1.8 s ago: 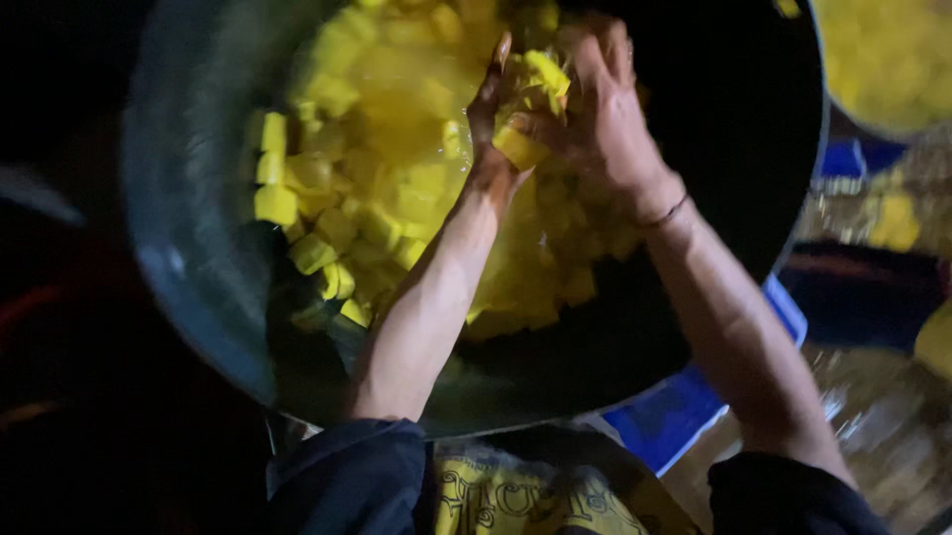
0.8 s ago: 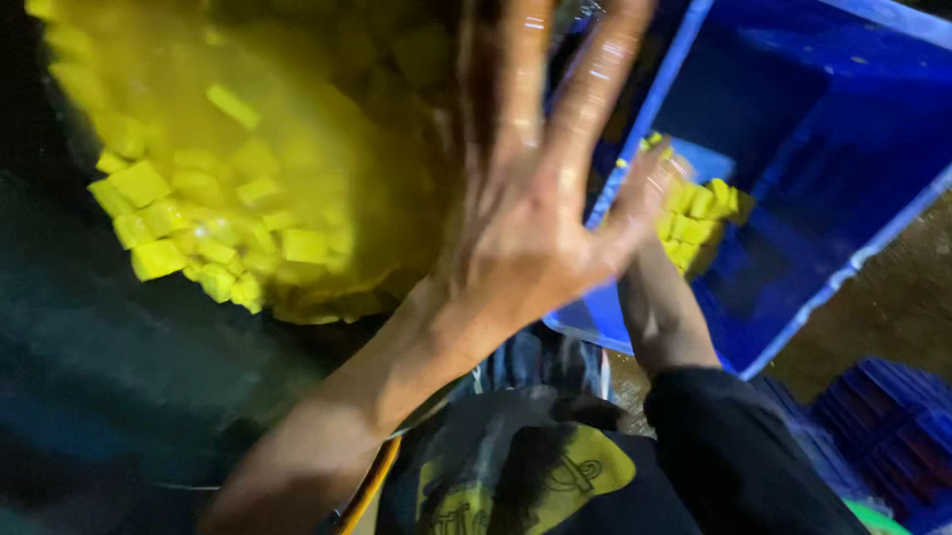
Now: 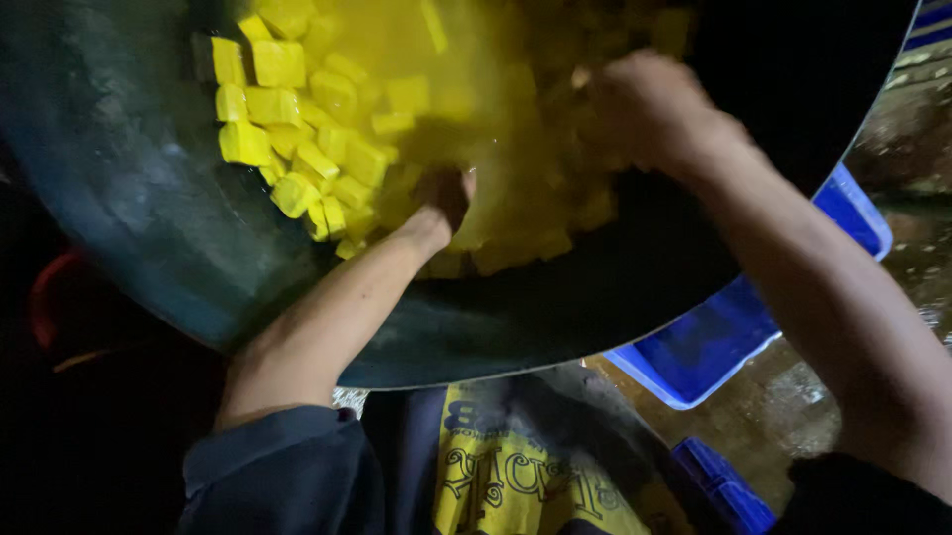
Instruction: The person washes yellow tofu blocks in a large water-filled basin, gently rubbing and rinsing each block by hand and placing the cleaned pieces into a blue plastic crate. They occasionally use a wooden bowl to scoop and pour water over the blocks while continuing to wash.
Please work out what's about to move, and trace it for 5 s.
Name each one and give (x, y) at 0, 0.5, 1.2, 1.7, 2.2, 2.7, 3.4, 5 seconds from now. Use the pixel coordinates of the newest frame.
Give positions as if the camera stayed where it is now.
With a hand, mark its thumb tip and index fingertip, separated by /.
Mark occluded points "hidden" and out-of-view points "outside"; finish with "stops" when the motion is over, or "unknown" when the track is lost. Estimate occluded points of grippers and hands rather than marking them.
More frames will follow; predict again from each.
stack of yellow tofu blocks: hidden (492, 68) (444, 43) (446, 11) (424, 43) (402, 47) outside hidden
left hand: (460, 182)/(462, 170) (489, 90)/(475, 61) (440, 49)/(436, 10) (408, 6)/outside (381, 37)/outside (361, 41)/(384, 6) outside outside
right hand: (604, 121)/(618, 85) (604, 78)/(614, 49) outside (425, 3)/outside outside outside outside outside

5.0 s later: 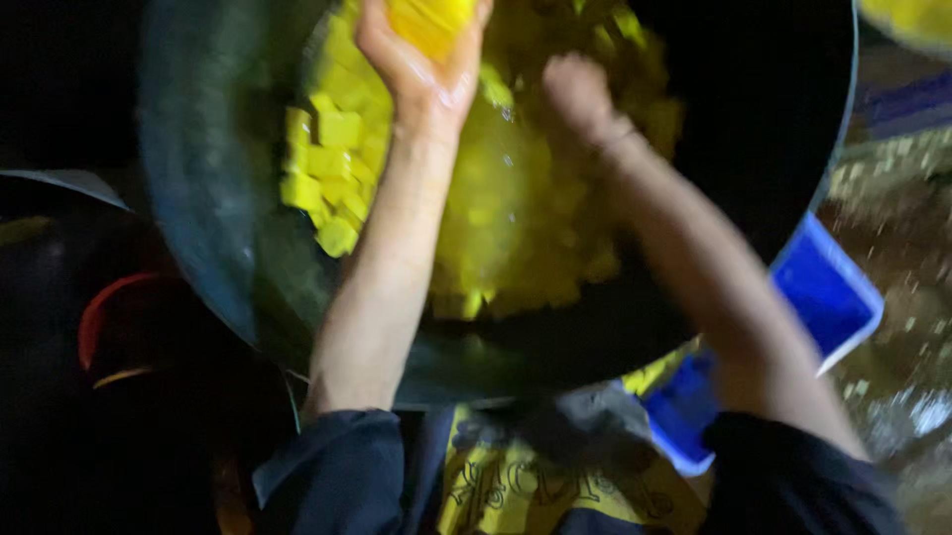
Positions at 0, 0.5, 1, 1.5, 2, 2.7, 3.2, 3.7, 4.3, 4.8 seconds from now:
stack of yellow tofu blocks: (431, 21) (447, 30) (612, 65) (761, 314) (665, 324) hidden hidden hidden hidden hidden
stack of yellow tofu blocks: hidden hidden hidden hidden hidden hidden hidden (505, 126) (492, 98) (506, 114)
left hand: outside (417, 17)/outside (589, 38)/(616, 20) (695, 332)/(699, 247) (622, 334)/(618, 330) (485, 224)/(496, 204) (504, 131)/(515, 118) (506, 140)/(506, 120) (465, 92)/(475, 77) (470, 112)/(497, 96)
right hand: (549, 77)/(550, 77) (520, 68)/(525, 53) (602, 96)/outside (776, 312)/(761, 296) (641, 307)/(667, 301) (555, 209)/(550, 176) (596, 134)/(581, 113) (562, 63)/(556, 45) (478, 102)/(489, 76) (355, 106)/(332, 81)

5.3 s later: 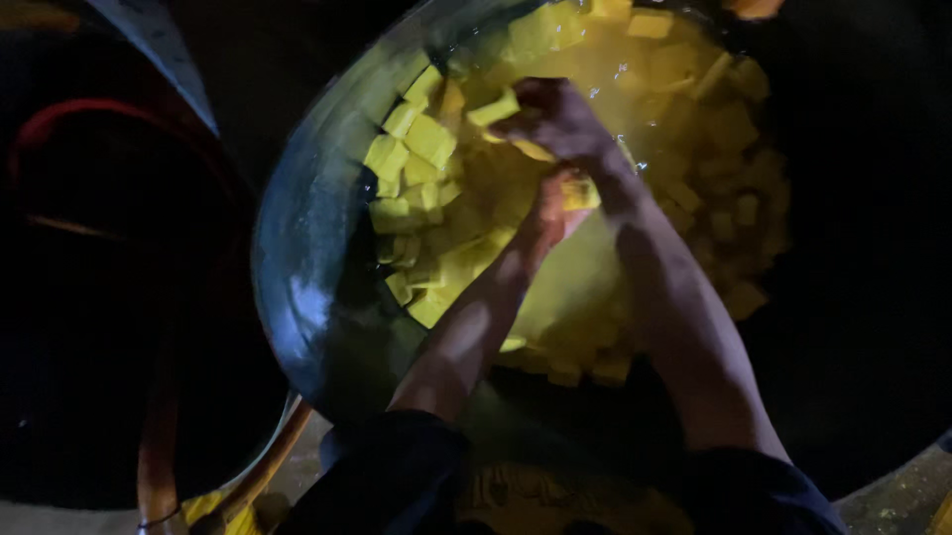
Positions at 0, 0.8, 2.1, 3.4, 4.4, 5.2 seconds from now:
stack of yellow tofu blocks: (580, 192) (761, 295) hidden hidden hidden hidden
stack of yellow tofu blocks: hidden hidden hidden (546, 152) (599, 164) (543, 117)
left hand: (579, 151)/(607, 151) (740, 213)/(780, 231) (509, 278)/(522, 246) (548, 169)/(548, 127) (579, 136)/(589, 127) (499, 95)/(543, 88)
right hand: (506, 142)/(496, 111) (753, 350)/(844, 309) (752, 433)/(765, 422) (612, 195)/(624, 176) (619, 191)/(638, 165) (617, 250)/(618, 233)

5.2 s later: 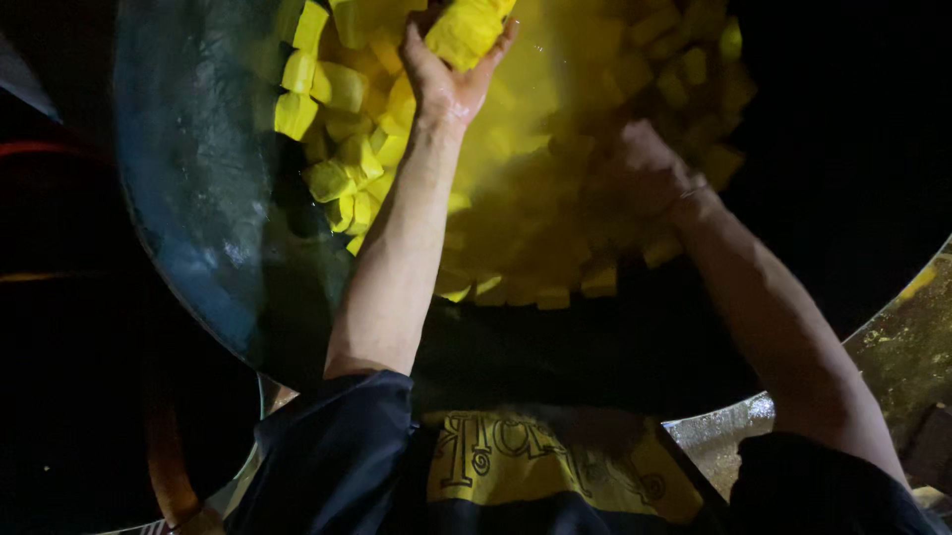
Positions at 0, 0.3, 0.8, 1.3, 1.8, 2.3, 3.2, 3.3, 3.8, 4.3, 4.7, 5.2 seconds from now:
stack of yellow tofu blocks: (469, 27) (474, 42) (544, 45) (735, 186) (694, 337) hidden hidden hidden hidden hidden hidden hidden
stack of yellow tofu blocks: hidden hidden hidden hidden hidden hidden hidden hidden (479, 120) (499, 77) (513, 80) (529, 115)
left hand: (414, 17)/outside (438, 18)/(460, 2) (503, 17)/outside (748, 105)/(777, 81) (752, 332)/(823, 294) (796, 367)/(844, 325) (475, 224)/(485, 204) (489, 197)/(494, 172) (491, 108)/(480, 70) (478, 43)/(493, 33) (500, 62)/(524, 48) (502, 83)/(538, 76)
right hand: (591, 153)/(587, 135) (547, 155)/(547, 129) (574, 94)/(577, 60) (754, 247)/(776, 179) (714, 338)/(698, 316) (639, 284)/(652, 284) (564, 210)/(571, 184) (583, 198)/(587, 173) (515, 37)/(527, 1) (558, 68)/(557, 48) (518, 66)/(525, 33) outside

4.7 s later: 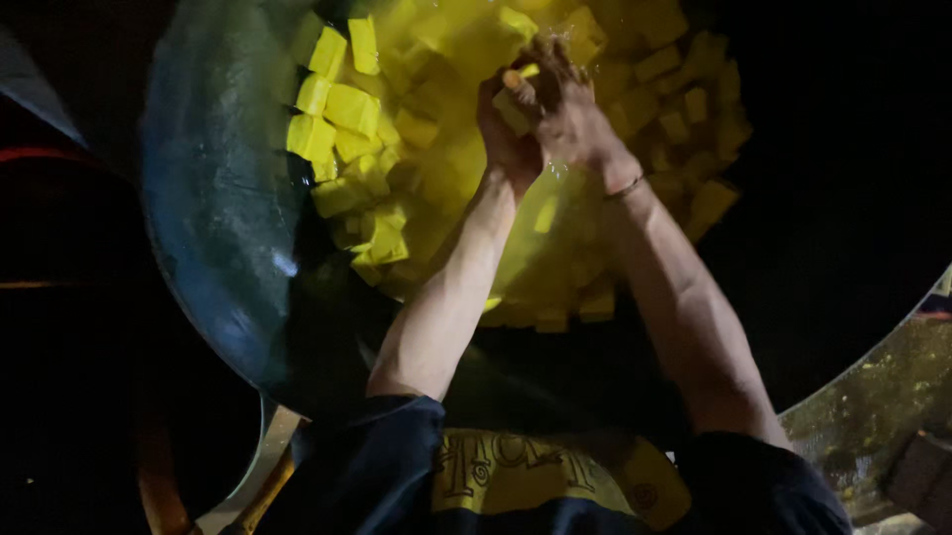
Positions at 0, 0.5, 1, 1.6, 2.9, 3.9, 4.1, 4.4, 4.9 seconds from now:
stack of yellow tofu blocks: (519, 101) (533, 135) (520, 135) (578, 95) hidden hidden hidden hidden hidden
left hand: (506, 82)/(530, 69) (507, 102)/(543, 96) (500, 102)/(523, 103) (533, 37)/(583, 16) (710, 297)/(726, 272) (501, 194)/(517, 177) (481, 146)/(487, 140) (469, 144)/(490, 131) (512, 59)/(533, 56)
right hand: (525, 88)/(533, 56) outside (546, 22)/outside (572, 100)/(605, 53) (669, 275)/(684, 272) (560, 267)/(566, 247) (583, 235)/(589, 214) (556, 125)/(572, 104) (609, 110)/(599, 97)

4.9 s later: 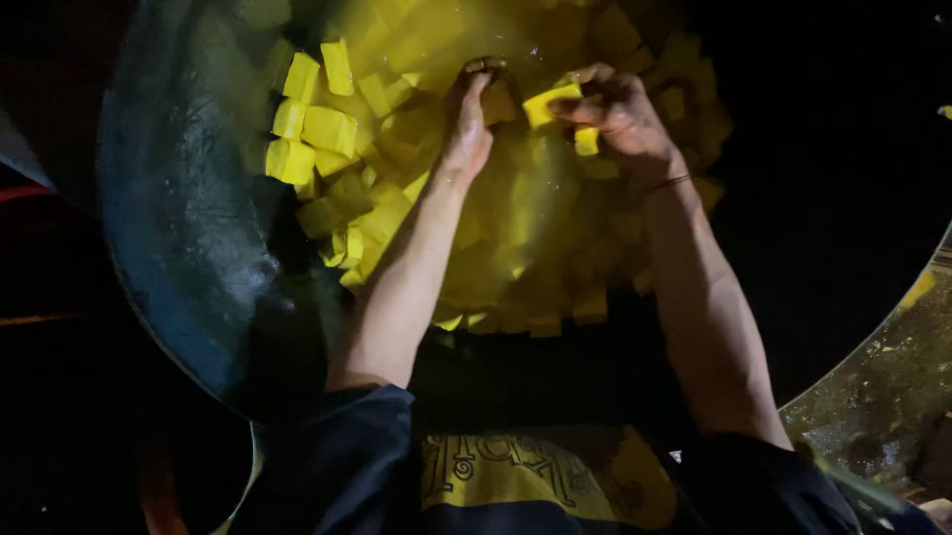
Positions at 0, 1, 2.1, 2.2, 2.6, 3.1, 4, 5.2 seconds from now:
stack of yellow tofu blocks: (497, 101) (495, 91) (586, 95) (621, 107) (850, 454) (650, 327) hidden hidden
left hand: (478, 63)/(501, 57) (448, 76)/(472, 67) (544, 30)/(584, 11) (607, 54)/(646, 39) (878, 426)/(905, 359) (732, 354)/(810, 332) (460, 225)/(470, 214) (490, 101)/(497, 84)
right hand: (577, 103)/(569, 91) (614, 35)/outside (598, 130)/(614, 77) (604, 147)/(697, 43) (822, 460)/(859, 388) (640, 302)/(647, 304) (565, 243)/(575, 217) (567, 95)/(565, 78)

